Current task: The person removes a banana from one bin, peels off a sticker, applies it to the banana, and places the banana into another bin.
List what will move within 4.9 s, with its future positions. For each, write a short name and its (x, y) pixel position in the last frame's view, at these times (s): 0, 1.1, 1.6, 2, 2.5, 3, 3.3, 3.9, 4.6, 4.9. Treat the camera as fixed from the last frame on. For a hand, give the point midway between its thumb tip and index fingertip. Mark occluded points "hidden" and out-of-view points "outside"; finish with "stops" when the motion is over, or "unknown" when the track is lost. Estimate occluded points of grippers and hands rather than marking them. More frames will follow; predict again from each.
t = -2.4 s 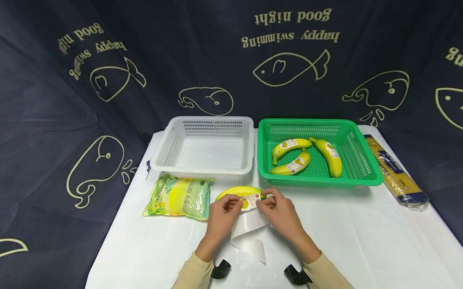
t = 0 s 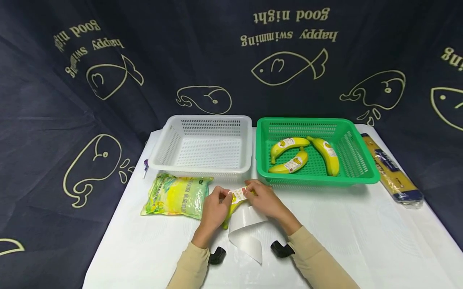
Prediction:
yellow banana: (237, 197) (238, 196) (238, 195) (237, 198) (239, 196) (244, 199) (244, 198) (244, 199) (243, 201) (243, 190)
right hand: (245, 194) (240, 191) (240, 194) (238, 196) (247, 198) (269, 190) (324, 169) (340, 181) stops

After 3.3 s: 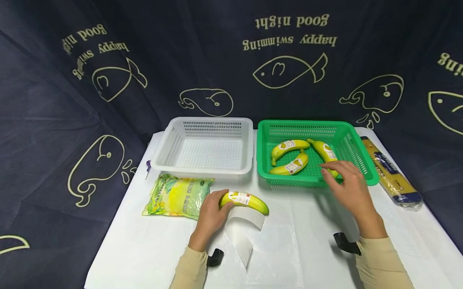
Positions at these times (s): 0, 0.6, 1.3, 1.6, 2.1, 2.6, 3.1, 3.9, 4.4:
yellow banana: (245, 199) (245, 199) (244, 201) (245, 190) (267, 170) (285, 157) (301, 154) (312, 158) (319, 159)
white and yellow fruit sticker: (240, 197) (240, 197) (240, 200) (238, 189) (263, 168) (283, 154) (299, 151) (313, 156) (322, 157)
left hand: (231, 198) (230, 198) (229, 200) (229, 197) (250, 173) (273, 155) (290, 148) (304, 142) (296, 146)
right hand: (324, 170) (340, 182) stops

